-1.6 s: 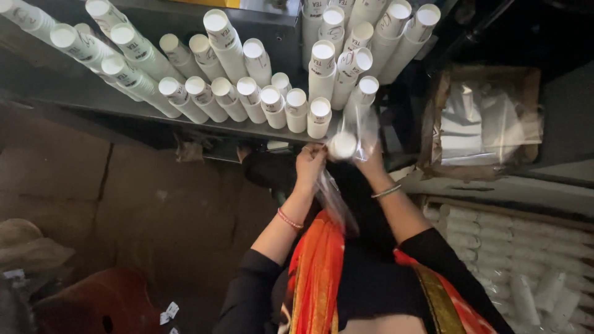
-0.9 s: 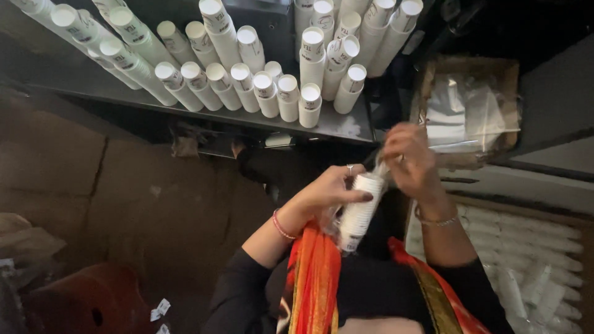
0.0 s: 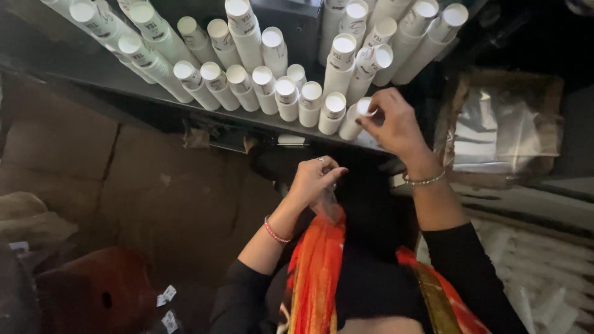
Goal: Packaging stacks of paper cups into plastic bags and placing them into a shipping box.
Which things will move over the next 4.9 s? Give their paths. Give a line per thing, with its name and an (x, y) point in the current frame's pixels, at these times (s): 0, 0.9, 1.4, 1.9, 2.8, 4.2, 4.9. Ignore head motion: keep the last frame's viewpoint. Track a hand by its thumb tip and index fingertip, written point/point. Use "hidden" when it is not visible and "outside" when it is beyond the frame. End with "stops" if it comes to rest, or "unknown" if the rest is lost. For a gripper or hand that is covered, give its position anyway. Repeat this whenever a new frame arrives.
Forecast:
short white paper cup stack: (357, 119) (347, 120) (347, 120) (347, 120) (365, 193) hidden hidden
clear plastic bag: hidden (357, 181) (372, 178) (373, 183) (361, 185) hidden hidden
left hand: (343, 171)/(338, 171) (335, 152)/(339, 152) (336, 154)/(344, 148) (354, 172)/(350, 175) (351, 136)/(353, 131) (317, 139)/(319, 143) (303, 129)/(304, 112)
right hand: (362, 117)/(374, 106) (378, 180)/(377, 182) (373, 161)/(370, 163) (358, 151)/(362, 153) (367, 146)/(364, 143) outside (384, 168)/(387, 140)

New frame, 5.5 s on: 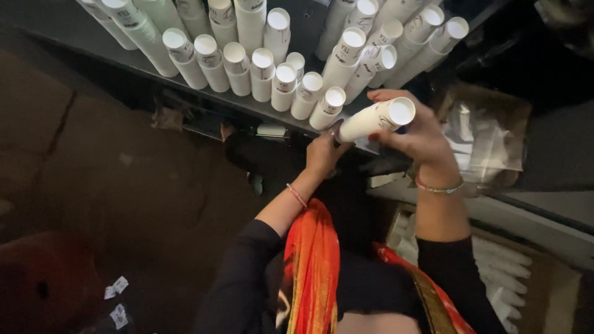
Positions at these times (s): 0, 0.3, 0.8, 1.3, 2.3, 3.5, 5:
tall white paper cup stack: (373, 121) (381, 109) (387, 109) (432, 104) (367, 120) (367, 115) (367, 115)
clear plastic bag: hidden hidden hidden hidden hidden (344, 173) (376, 168)
short white paper cup stack: hidden hidden hidden (356, 105) (341, 106) stops
left hand: (353, 144)/(341, 121) (336, 138)/(333, 128) (353, 132)/(349, 139) (346, 130)/(340, 142) (357, 134)/(353, 143) (307, 102)/(303, 102) (358, 158)/(362, 160)
right hand: (373, 133)/(377, 104) (368, 129)/(379, 99) (372, 132)/(383, 101) (392, 125)/(410, 98) (368, 128)/(378, 105) (364, 168)/(374, 173) (383, 138)/(385, 137)

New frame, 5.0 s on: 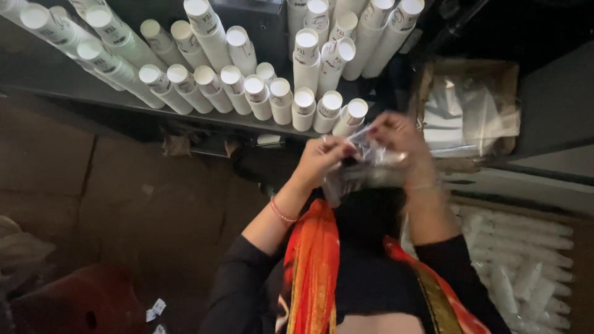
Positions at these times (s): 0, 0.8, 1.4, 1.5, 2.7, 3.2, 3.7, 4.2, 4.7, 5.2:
tall white paper cup stack: (350, 118) (350, 193) (435, 214) (442, 223) hidden hidden hidden hidden hidden hidden
clear plastic bag: (367, 162) (349, 182) (435, 212) (442, 223) hidden hidden hidden hidden hidden hidden
white paper cup stack: (335, 68) (335, 68) (335, 68) (335, 68) (342, 108) (348, 114) (340, 121) (337, 122) (340, 116) (340, 116)
clear plastic bag: hidden hidden (326, 193) (331, 187) (340, 157) (344, 163) (344, 180) (351, 181) (329, 199) (357, 171)
very short white paper cup stack: hidden hidden hidden hidden hidden hidden hidden (344, 115) (336, 85) (336, 85)
left hand: (350, 155)/(355, 156) (340, 131)/(344, 127) (353, 167)/(353, 165) (346, 162)/(346, 163) (348, 135)/(337, 122) (357, 137)/(340, 123) (341, 137)/(337, 142) (348, 134)/(346, 137) (350, 168)/(347, 166) (335, 127)/(339, 136)
right hand: (373, 131)/(374, 130) (349, 148)/(347, 145) (416, 195)/(418, 192) (417, 169)/(421, 166) (367, 108)/(367, 98) (361, 125)/(368, 96) (354, 130)/(361, 103) (360, 129)/(368, 104) (375, 102)/(381, 87) (365, 171)/(363, 171)

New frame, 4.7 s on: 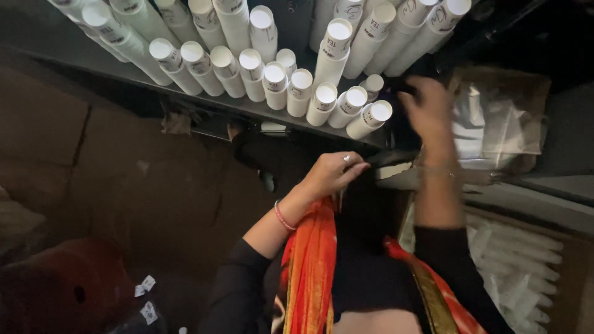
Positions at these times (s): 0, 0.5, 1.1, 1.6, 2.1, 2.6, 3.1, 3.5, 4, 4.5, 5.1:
white paper cup stack: (369, 120) (369, 120) (369, 120) (369, 120) (360, 123) (377, 193) hidden hidden hidden hidden hidden
clear plastic bag: (342, 195) (374, 169) (363, 178) (382, 189) (411, 91) (366, 175) hidden hidden hidden hidden hidden
clear plastic bag: hidden hidden hidden hidden hidden hidden hidden (455, 93) (430, 143) (361, 169) (368, 159)
left hand: (366, 165)/(363, 163) (354, 122)/(357, 131) (363, 150)/(367, 143) (369, 175)/(362, 173) (339, 125)/(340, 123) (362, 135)/(366, 127) (363, 156)/(364, 154) (349, 143)/(350, 146) (381, 134)/(385, 127) (352, 145)/(358, 140) (342, 141)/(346, 141)
right hand: (397, 98)/(406, 83) (383, 170)/(381, 170) (380, 160)/(374, 157) (366, 150)/(369, 155) (366, 114)/(364, 110) (378, 137)/(375, 132) (423, 179)/(427, 175) (432, 89)/(431, 79) (419, 149)/(417, 145) (380, 153)/(375, 153) (367, 120)/(367, 122)

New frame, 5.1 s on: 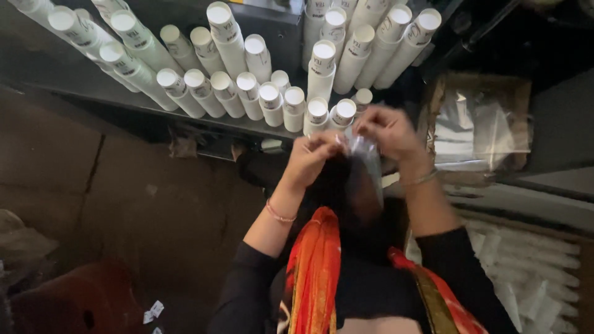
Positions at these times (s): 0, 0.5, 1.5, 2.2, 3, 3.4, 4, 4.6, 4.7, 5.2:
short white paper cup stack: (341, 115) (347, 140) (350, 163) (350, 215) hidden hidden hidden hidden hidden hidden
clear plastic bag: (364, 167) (373, 133) (348, 161) (363, 201) hidden hidden hidden hidden hidden hidden
tall white paper cup stack: (321, 71) (321, 71) (321, 71) (321, 71) (330, 51) (339, 92) (346, 97) (363, 86) (389, 70) (360, 120)
short white paper cup stack: hidden hidden hidden hidden hidden hidden hidden (328, 106) (330, 105) (331, 83)
short white paper cup stack: (316, 118) (316, 118) (316, 118) (316, 118) (324, 96) (314, 99) (314, 105) stops
left hand: (338, 149)/(341, 150) (330, 145)/(333, 144) (332, 140)/(334, 139) (367, 193)/(365, 182) (316, 107)/(316, 99) (324, 109)/(320, 108) (336, 122)/(335, 131) (340, 125)/(340, 137) (341, 133)/(336, 142) (343, 139)/(342, 138)
right hand: (361, 128)/(362, 130) (356, 118)/(354, 115) (348, 127)/(351, 123) (373, 198)/(379, 194) (329, 70)/(351, 44) (353, 113)/(364, 84) (349, 118)/(367, 88) (359, 110)/(375, 80) (370, 96)/(385, 74) (354, 139)/(367, 110)

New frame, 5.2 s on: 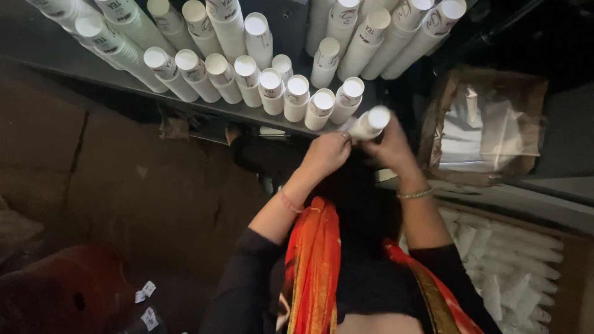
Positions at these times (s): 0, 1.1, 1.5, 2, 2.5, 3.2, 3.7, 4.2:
tall white paper cup stack: (368, 125) (345, 130) (345, 130) (345, 130) (349, 127) (355, 124) (363, 104) (363, 104)
short white paper cup stack: (319, 109) (321, 113) (323, 117) (329, 118) stops
tall white paper cup stack: (427, 35) (418, 35) (454, 59) (366, 125) (365, 126) (441, 18) hidden hidden
tall white paper cup stack: (397, 35) (397, 35) (397, 35) (397, 35) (397, 35) (397, 35) (422, 26) (358, 133)
left hand: (349, 142)/(348, 140) (325, 135)/(313, 123) (327, 135)/(312, 126) (322, 138)/(312, 122) (349, 140)/(346, 152) (362, 148)/(354, 153) (361, 152)/(360, 149) (338, 154)/(335, 155)
right hand: (360, 141)/(374, 111) (401, 53)/(425, 23) (417, 82)/(439, 56) (361, 137)/(362, 109) (363, 143)/(363, 116) (421, 29)/(434, 6) (408, 36)/(429, 3) (350, 147)/(359, 129)

